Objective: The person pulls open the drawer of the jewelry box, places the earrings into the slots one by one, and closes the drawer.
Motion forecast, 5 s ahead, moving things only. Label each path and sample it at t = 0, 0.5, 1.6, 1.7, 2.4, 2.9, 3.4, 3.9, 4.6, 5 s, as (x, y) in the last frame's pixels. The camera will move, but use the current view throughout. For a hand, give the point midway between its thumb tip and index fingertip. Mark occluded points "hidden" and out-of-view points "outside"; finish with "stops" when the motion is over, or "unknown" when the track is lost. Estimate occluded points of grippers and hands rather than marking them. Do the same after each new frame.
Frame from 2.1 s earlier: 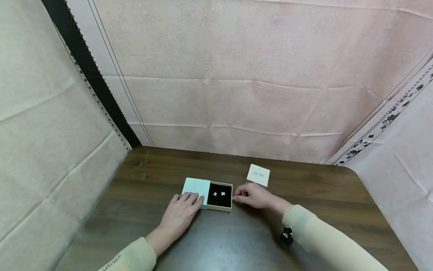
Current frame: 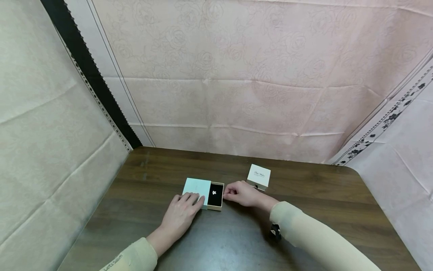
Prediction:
right hand: (223, 198) (219, 198) (216, 197) (215, 197) (212, 196) (209, 196) (209, 197) (218, 193) (241, 186) (252, 186)

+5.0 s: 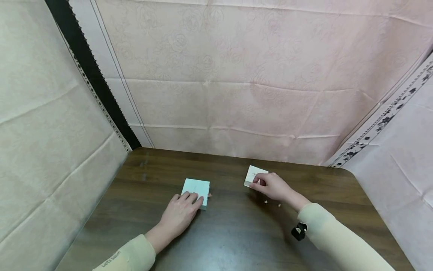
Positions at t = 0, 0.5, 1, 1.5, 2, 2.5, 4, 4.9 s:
white jewelry box: (256, 177) (256, 177) (256, 177) (256, 177) (257, 179) (256, 179) (243, 189) (239, 188)
left hand: (197, 203) (200, 204) (201, 197) (207, 196) (215, 200) (218, 204) (219, 209) (220, 210)
right hand: (251, 186) (260, 185) (264, 181) (265, 177) (260, 176) (258, 177) (245, 184) (242, 185)

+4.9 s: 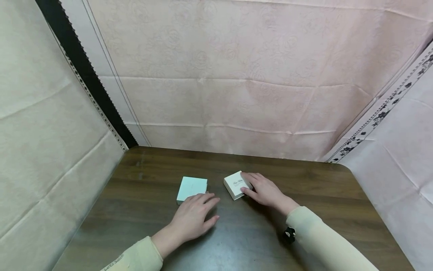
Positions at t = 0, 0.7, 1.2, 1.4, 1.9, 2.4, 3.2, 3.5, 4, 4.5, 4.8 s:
white jewelry box: (236, 185) (232, 192) (234, 192) (234, 193) (234, 192) (234, 194) stops
left hand: (217, 208) (218, 207) (230, 200) (234, 199) stops
right hand: (240, 182) (233, 187) (241, 183) (246, 185) (252, 193) (253, 194) (246, 197) (246, 197) (246, 197) (248, 198) (249, 198)

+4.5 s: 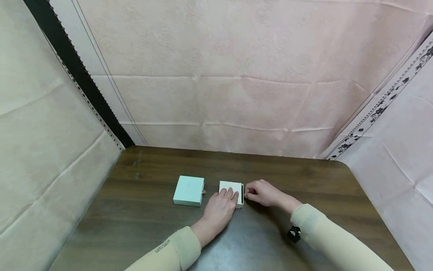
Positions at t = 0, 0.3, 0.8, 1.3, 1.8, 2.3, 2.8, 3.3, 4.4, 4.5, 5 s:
white jewelry box: (231, 193) (232, 194) (232, 194) (233, 195) (234, 194) (236, 194) (237, 195) stops
right hand: (245, 196) (246, 197) (248, 197) (251, 198) (253, 198) (256, 197) (259, 197) (265, 197) (262, 199) stops

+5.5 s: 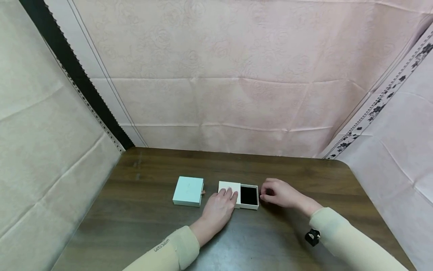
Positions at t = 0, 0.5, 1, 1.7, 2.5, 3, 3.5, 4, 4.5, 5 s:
small stud earring: hidden (263, 197) (263, 197) (263, 195) (263, 195) (263, 189) (255, 188) (245, 191) stops
right hand: (261, 197) (270, 190) (267, 194) (264, 196) (264, 196) (263, 189) (255, 189) (244, 190) stops

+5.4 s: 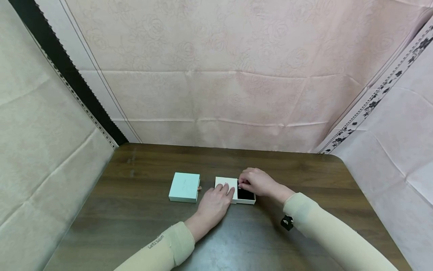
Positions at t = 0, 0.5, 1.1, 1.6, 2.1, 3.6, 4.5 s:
small stud earring: (270, 195) (270, 195) (270, 195) (270, 195) (270, 194) (256, 185) (246, 188)
right hand: (238, 186) (240, 186) (259, 185) (269, 189) (270, 193) (256, 185) (247, 188)

